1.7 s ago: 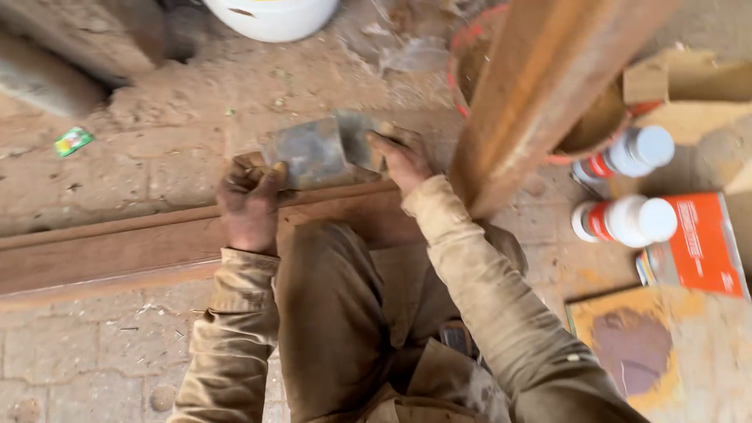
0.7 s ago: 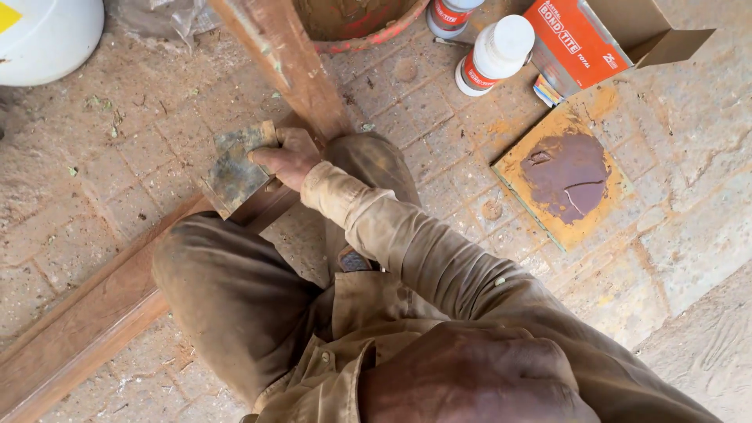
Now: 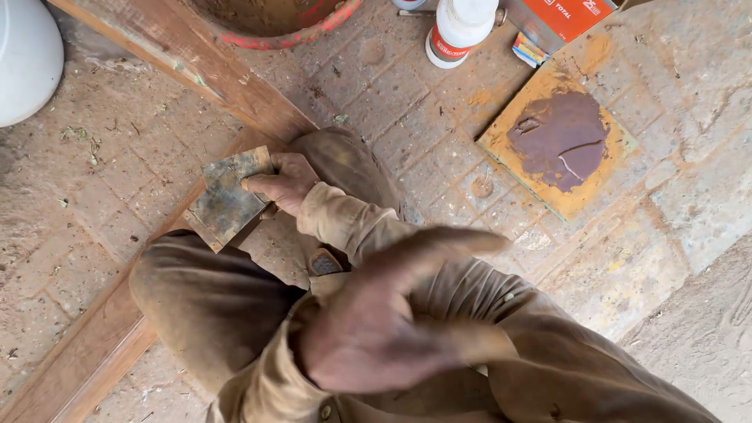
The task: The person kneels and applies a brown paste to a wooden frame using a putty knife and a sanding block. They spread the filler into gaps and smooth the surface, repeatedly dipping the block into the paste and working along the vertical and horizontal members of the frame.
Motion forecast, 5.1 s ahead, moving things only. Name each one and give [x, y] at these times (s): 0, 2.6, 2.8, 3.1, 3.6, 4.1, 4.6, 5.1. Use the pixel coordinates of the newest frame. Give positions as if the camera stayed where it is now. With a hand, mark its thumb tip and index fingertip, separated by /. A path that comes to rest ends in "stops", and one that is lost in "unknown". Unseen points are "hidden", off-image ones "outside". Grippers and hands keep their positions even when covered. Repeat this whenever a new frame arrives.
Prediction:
blue-grey steel scraper blade: [219, 214] hidden [130, 266] [113, 269] [85, 278] [77, 284] [91, 273] [91, 270]
paste-stained putty blade: [239, 176] [516, 132] [517, 132] [516, 143] [337, 132] [280, 102] [234, 92] [308, 96]
right hand: [243, 185]/[243, 180] [523, 128]/[521, 126] [524, 134]/[519, 128] [522, 142]/[519, 135] [336, 140]/[330, 132] [272, 110]/[277, 83] [243, 125]/[226, 75] [304, 97]/[302, 84]

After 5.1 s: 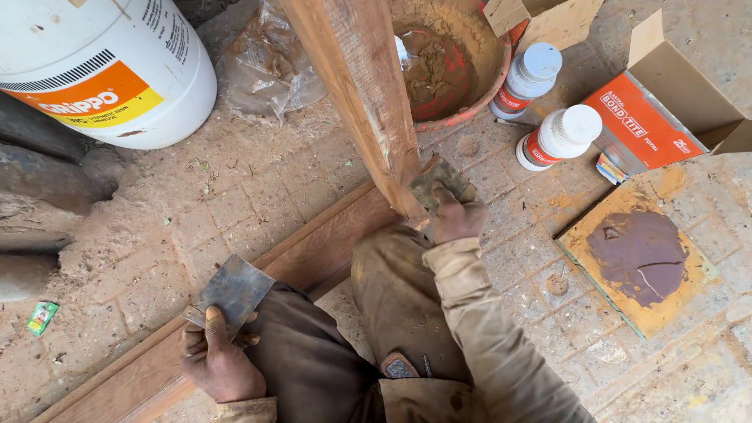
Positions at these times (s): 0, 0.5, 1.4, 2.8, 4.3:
blue-grey steel scraper blade: [231, 294] [238, 292] [234, 302] [224, 303] [222, 307]
paste-stained putty blade: [441, 186] [428, 174] [443, 198] [463, 210] [440, 209]
right hand: [438, 186]/[437, 175] [422, 172]/[425, 164] [435, 200]/[432, 188] [463, 211]/[456, 204] [443, 231]/[431, 214]

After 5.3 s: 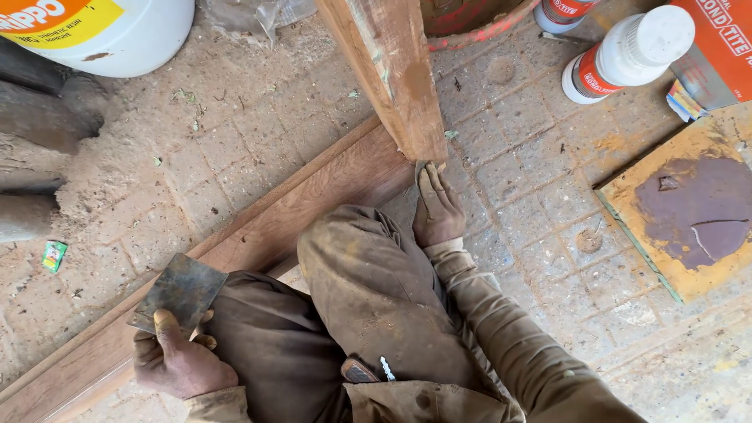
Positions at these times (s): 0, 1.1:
paste-stained putty blade: [428, 172] [441, 180]
right hand: [425, 194]/[422, 173] [438, 178]/[440, 168]

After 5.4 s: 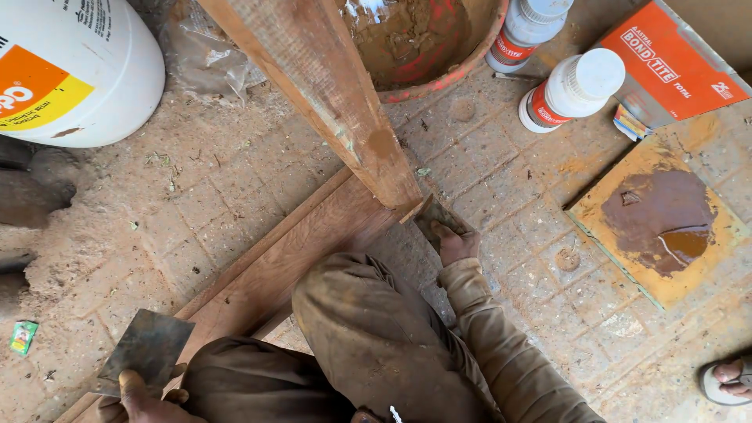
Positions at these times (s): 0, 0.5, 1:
paste-stained putty blade: [436, 220] [431, 224] [415, 240]
right hand: [436, 224]/[436, 215] [427, 227]/[432, 212] [414, 247]/[409, 229]

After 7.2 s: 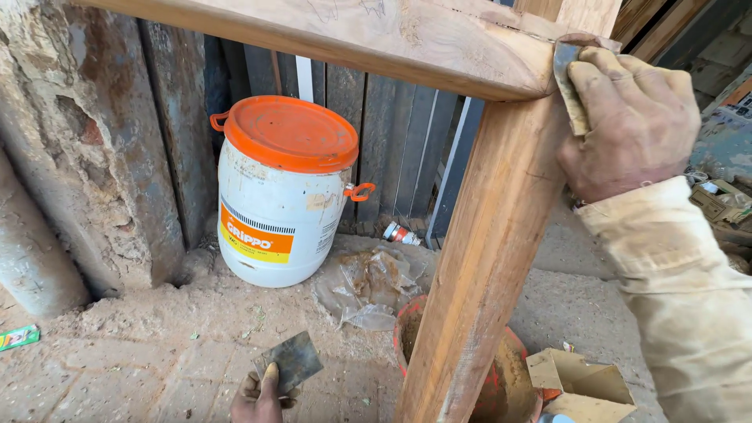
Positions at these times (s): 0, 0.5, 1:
paste-stained putty blade: [572, 85] [555, 64] [568, 96]
right hand: [588, 107]/[581, 77] [576, 84]/[550, 51] [586, 107]/[560, 79]

